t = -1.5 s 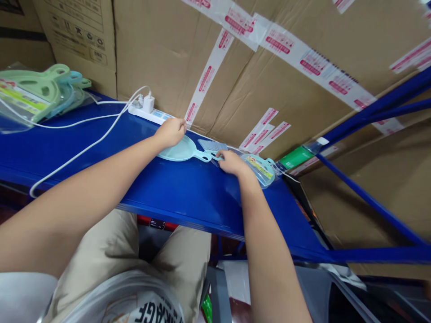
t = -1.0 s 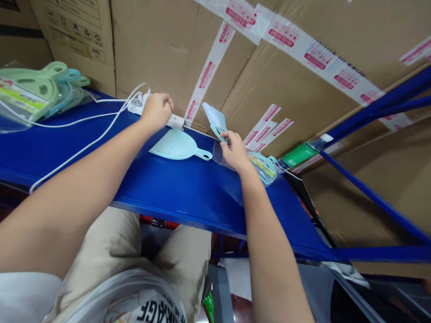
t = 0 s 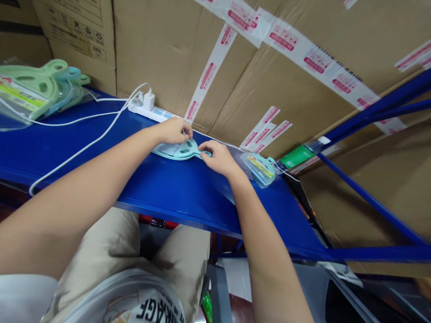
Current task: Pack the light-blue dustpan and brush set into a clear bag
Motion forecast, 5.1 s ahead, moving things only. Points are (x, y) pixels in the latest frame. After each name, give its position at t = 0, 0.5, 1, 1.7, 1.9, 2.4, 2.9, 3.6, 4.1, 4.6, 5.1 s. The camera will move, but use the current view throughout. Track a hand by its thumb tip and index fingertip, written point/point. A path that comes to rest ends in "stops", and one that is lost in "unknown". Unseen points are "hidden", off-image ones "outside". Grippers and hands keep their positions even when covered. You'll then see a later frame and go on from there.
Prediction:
light-blue dustpan: (178, 151) (182, 154) (186, 148) (191, 122) (193, 125) (193, 127) (194, 122) (201, 124) (203, 123) stops
light-blue hand brush: (179, 148) (184, 152) (188, 146) (191, 123) (194, 125) (194, 128) (196, 124) (201, 125) stops
clear plastic bag: (232, 165) (232, 165) (232, 165) (223, 154) (224, 152) (219, 143) (222, 129) (225, 125) (223, 130) (224, 131) (225, 134)
left hand: (185, 138)/(191, 140) (191, 151)/(193, 156) (194, 140)/(195, 137) (187, 117)/(185, 112) (189, 119)/(187, 115) (190, 123)/(189, 118) (190, 118)/(189, 114) (196, 120)/(196, 114) stops
right hand: (201, 154)/(196, 153) (198, 153)/(200, 157) (201, 148)/(205, 149) (222, 149)/(229, 146) (220, 156)/(224, 148) (219, 147)/(221, 136) (214, 144)/(214, 127) (206, 138)/(205, 125) (242, 137)/(238, 134) (234, 138)/(231, 137) (233, 135)/(231, 136)

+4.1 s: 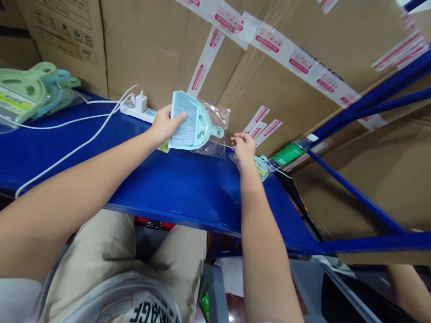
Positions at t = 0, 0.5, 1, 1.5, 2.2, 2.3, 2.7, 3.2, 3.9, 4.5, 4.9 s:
light-blue dustpan: (191, 123) (192, 123) (192, 124) (199, 134) (206, 128) (207, 128) (208, 130) (210, 152) (209, 154) (202, 152) (200, 153)
light-blue hand brush: (193, 125) (195, 125) (195, 126) (201, 135) (208, 129) (209, 129) (210, 131) (211, 152) (211, 154) (204, 152) (202, 153)
clear plastic bag: (213, 130) (215, 131) (216, 134) (217, 137) (209, 135) (206, 134) (203, 134) (205, 153) (205, 154) (199, 153) (198, 154)
left hand: (187, 117)/(185, 111) (187, 118)/(186, 112) (187, 118)/(186, 114) (187, 116)/(186, 121) (189, 118)/(189, 121) (188, 122)/(187, 121) (182, 128)/(181, 122) (175, 140)/(173, 136) (175, 144)/(176, 136) (176, 145)/(177, 137) (175, 140)/(173, 130)
right hand: (234, 137)/(230, 134) (226, 138)/(223, 137) (225, 135)/(223, 136) (233, 130)/(225, 134) (239, 130)/(231, 134) (240, 131)/(233, 135) (240, 134)/(234, 137) (237, 145)/(234, 143) (229, 153)/(227, 154) (223, 150)/(225, 149) (222, 153)/(226, 149)

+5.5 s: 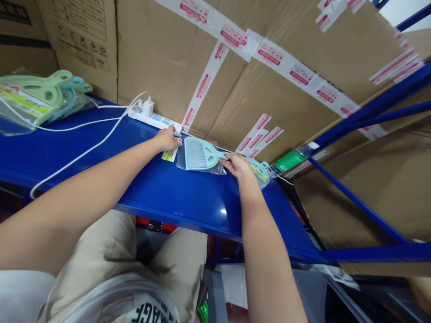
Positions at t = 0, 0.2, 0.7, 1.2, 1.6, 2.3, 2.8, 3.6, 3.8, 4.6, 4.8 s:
light-blue hand brush: (204, 155) (205, 154) (206, 153) (204, 158) (205, 158) (208, 153) (205, 153) (196, 161) stops
clear plastic bag: (200, 156) (200, 155) (201, 154) (201, 160) (200, 160) (196, 159) stops
yellow-green label card: (171, 152) (171, 151) (175, 142) (182, 152) (175, 155) (172, 146) (170, 147) (177, 153) (179, 152) (183, 156) (186, 151)
left hand: (180, 145)/(173, 132) (180, 145)/(173, 131) (176, 131)/(173, 123) (185, 140)/(188, 139) (186, 146)/(190, 146) (183, 140)/(187, 140) (183, 145)/(185, 146) (185, 151)/(188, 150) (187, 152)/(194, 150) (189, 152)/(187, 137) (187, 153)/(187, 140)
right hand: (222, 157)/(223, 151) (223, 156)/(225, 151) (224, 156)/(227, 150) (221, 160)/(221, 156) (224, 161)/(224, 156) (187, 156)/(194, 149) (190, 160)/(192, 151) (193, 155)/(195, 152) (192, 153)/(196, 152) (196, 155)/(198, 151) (196, 155)/(198, 152)

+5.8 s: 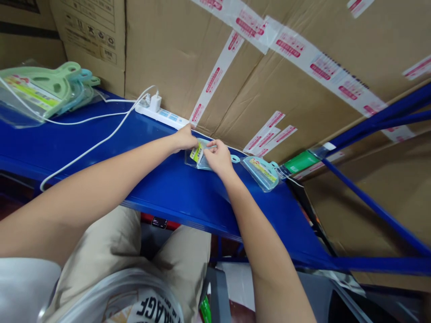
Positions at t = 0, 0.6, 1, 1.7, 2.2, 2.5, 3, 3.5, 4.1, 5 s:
light-blue hand brush: (205, 159) (206, 159) (205, 159) (207, 159) (215, 156) stops
yellow-green label card: (197, 153) (198, 152) (197, 149) (202, 156) (204, 154) (204, 153) (208, 154) stops
left hand: (196, 150)/(195, 130) (197, 150)/(196, 131) (195, 147)/(196, 129) (201, 150)/(198, 130) (197, 154)/(198, 133) (198, 153)/(199, 133) (200, 154)/(206, 131) (199, 155)/(207, 136) (201, 157)/(207, 140) (191, 152)/(198, 145)
right hand: (202, 151)/(205, 148) (204, 150)/(207, 148) (203, 151)/(206, 148) (203, 151)/(205, 148) (235, 155)/(232, 157) (230, 155)/(229, 157) (230, 155)/(229, 157) (229, 155)/(228, 157) (230, 155)/(228, 158) (235, 160)/(231, 157)

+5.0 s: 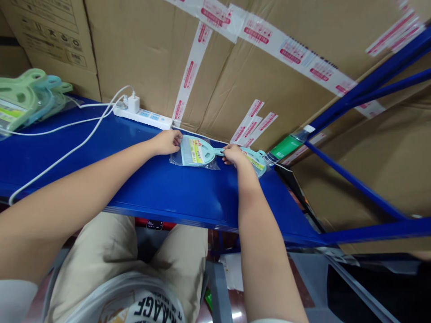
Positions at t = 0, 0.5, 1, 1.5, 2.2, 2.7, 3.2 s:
light-blue dustpan: (199, 152) (199, 152) (199, 146) (199, 140) (196, 136) (134, 85) outside
light-blue hand brush: (201, 152) (201, 152) (201, 146) (201, 140) (198, 136) (140, 86) outside
clear plastic bag: (195, 153) (195, 153) (194, 151) (194, 140) (192, 137) (120, 85) outside
yellow-green label card: (196, 151) (195, 152) (196, 150) (197, 139) (195, 135) (128, 83) outside
left hand: (176, 151)/(183, 143) (177, 151)/(182, 145) (174, 144)/(177, 137) (174, 119)/(177, 133) (180, 136)/(177, 133) (73, 91)/(67, 79) outside

